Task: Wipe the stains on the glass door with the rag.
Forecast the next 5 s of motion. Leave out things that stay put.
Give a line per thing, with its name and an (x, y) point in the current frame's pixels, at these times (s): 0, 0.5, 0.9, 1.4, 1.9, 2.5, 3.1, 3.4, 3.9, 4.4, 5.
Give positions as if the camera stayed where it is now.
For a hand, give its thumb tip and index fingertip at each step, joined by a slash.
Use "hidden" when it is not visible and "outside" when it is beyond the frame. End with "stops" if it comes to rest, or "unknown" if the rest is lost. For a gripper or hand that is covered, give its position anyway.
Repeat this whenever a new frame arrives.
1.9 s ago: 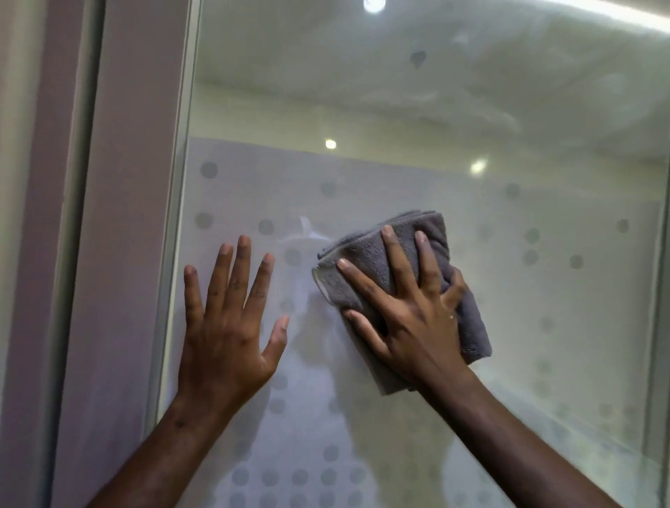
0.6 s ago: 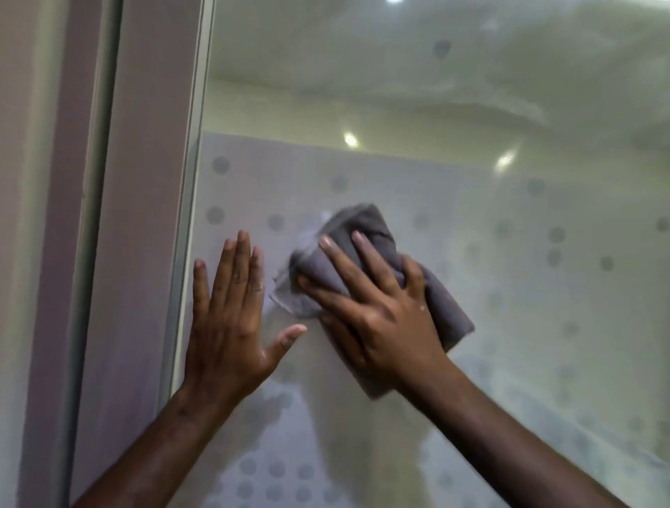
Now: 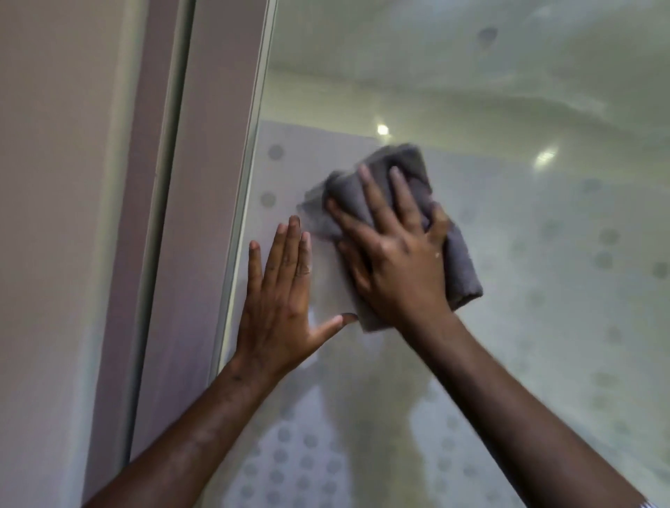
gray rag: (394, 233) (409, 308) (401, 241) (375, 220) (371, 273) (371, 260) (611, 221) (645, 196) (453, 205) outside (442, 333)
left hand: (352, 308)/(300, 234) (348, 300)/(308, 236) (294, 297)/(281, 247) (287, 300)/(282, 247) (289, 300)/(282, 250) (289, 300)/(282, 250) (286, 300)/(278, 249) (287, 301)/(279, 249) (287, 300)/(278, 248) (289, 299)/(280, 248) (295, 300)/(281, 243)
right hand: (345, 238)/(339, 200) (372, 301)/(362, 272) (355, 239)/(353, 199) (340, 218)/(332, 178) (340, 265)/(325, 235) (338, 255)/(325, 227) (583, 197)/(599, 158) (635, 155)/(648, 125) (421, 211)/(402, 191) (665, 245)/outside (399, 346)/(383, 318)

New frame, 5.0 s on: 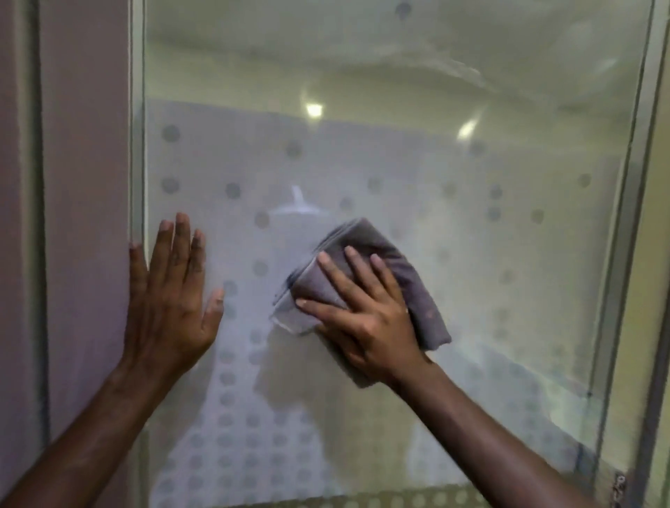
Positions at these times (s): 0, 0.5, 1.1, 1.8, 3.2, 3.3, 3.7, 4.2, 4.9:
gray rag: (359, 296) (374, 222) (333, 328) (302, 442) (512, 323) (490, 331) (353, 410) (520, 396) (375, 377)
right hand: (322, 314)/(304, 290) (336, 212)/(338, 171) (313, 330)/(292, 323) (269, 473)/(267, 480) (499, 321)/(507, 285) (472, 330)/(478, 294) (327, 432)/(315, 434) (498, 391)/(511, 359) (354, 384)/(345, 389)

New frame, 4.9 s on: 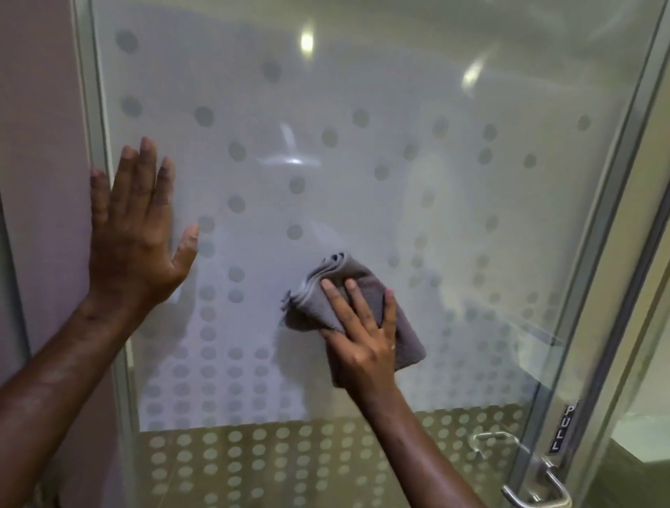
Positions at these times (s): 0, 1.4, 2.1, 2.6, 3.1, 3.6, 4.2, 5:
gray rag: (354, 316) (489, 254) (475, 73) (417, 58) (550, 131) (436, 247) (323, 146) (278, 305)
left hand: (191, 223)/(159, 157) (191, 223)/(159, 159) (190, 224)/(161, 158) (189, 224)/(161, 158) (191, 224)/(162, 160) (190, 223)/(160, 163) (187, 227)/(171, 170) (160, 310)/(183, 301)
right hand: (333, 322)/(324, 326) (475, 241)/(498, 207) (443, 54)/(450, 2) (379, 67)/(376, 79) (526, 130)/(525, 93) (413, 253)/(399, 226) (285, 147)/(267, 105) (255, 328)/(222, 327)

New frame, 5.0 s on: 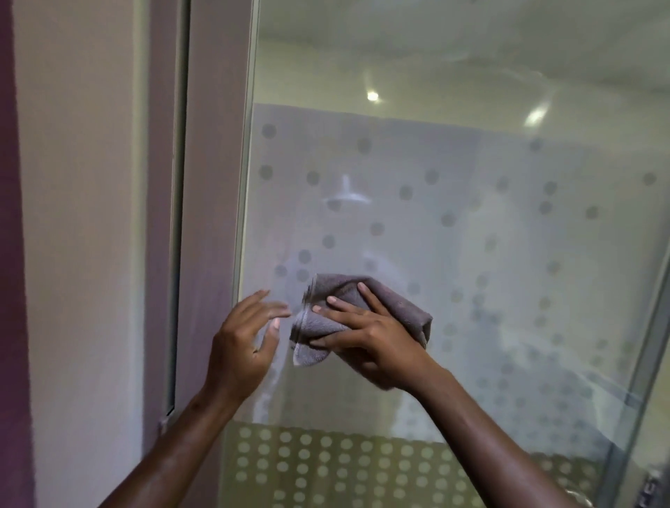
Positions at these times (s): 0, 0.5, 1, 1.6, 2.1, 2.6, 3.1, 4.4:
gray rag: (358, 323) (390, 420) (403, 495) (376, 497) (381, 501) (380, 496) outside (416, 474)
left hand: (274, 318)/(288, 313) (352, 390)/(377, 397) (388, 423)/(364, 462) (350, 420)/(342, 456) (367, 461)/(375, 459) (368, 455)/(375, 453) (372, 492)/(376, 491) (364, 428)/(376, 425)
right hand: (339, 340)/(315, 336) (397, 363)/(376, 356) (448, 469)/(393, 463) (403, 503)/(404, 461) (413, 469)/(410, 484) (401, 486)/(401, 488) (423, 469)/(427, 479) (439, 462)/(429, 443)

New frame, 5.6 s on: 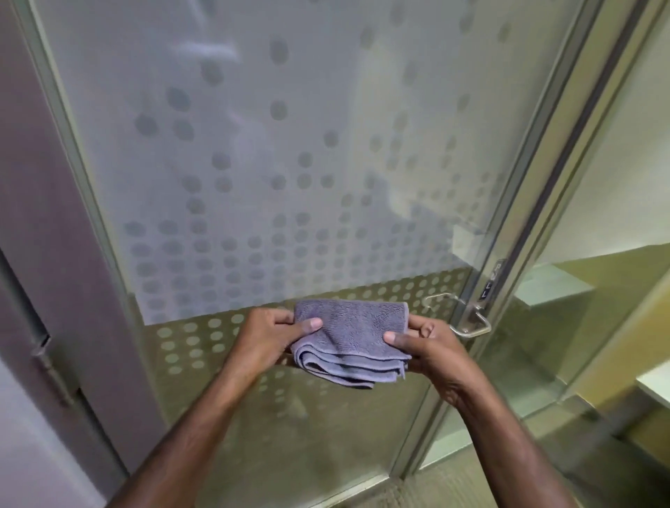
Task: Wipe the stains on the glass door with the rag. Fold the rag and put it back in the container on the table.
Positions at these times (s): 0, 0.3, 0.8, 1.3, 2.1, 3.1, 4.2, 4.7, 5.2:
gray rag: (351, 340) (417, 337) (588, 348) outside outside outside outside outside outside
left hand: (318, 321)/(308, 334) (368, 324)/(374, 309) (529, 322)/(527, 312) outside outside outside outside outside outside
right hand: (383, 339)/(375, 324) (455, 339)/(446, 327) (632, 363)/(637, 351) outside outside outside outside outside outside

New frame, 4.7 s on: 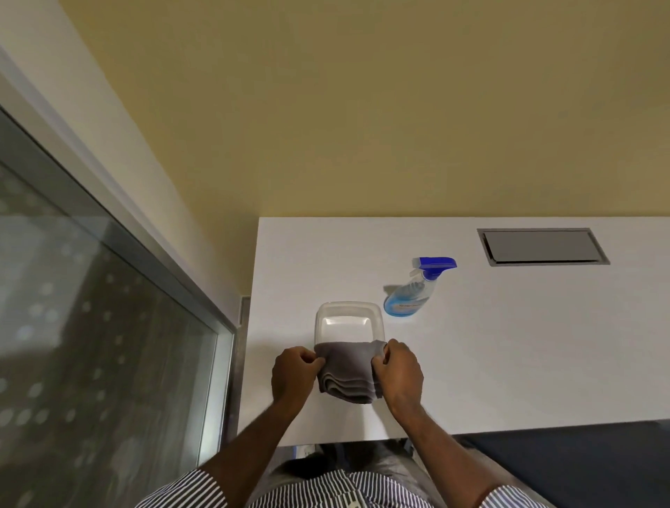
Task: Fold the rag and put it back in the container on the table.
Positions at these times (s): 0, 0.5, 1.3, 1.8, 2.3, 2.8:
spray bottle with blue nozzle: (417, 290) (417, 290) (417, 290) (413, 290) (424, 277) (373, 282)
left hand: (322, 355)/(317, 362) (329, 362)/(314, 345) (347, 329)/(327, 302) (416, 311)/(403, 280) (428, 288)/(414, 274) (376, 299)/(360, 276)
right hand: (378, 352)/(383, 355) (374, 353)/(380, 341) (418, 314)/(427, 305) (428, 267)/(422, 251) (433, 247)/(433, 240) (386, 243)/(374, 240)

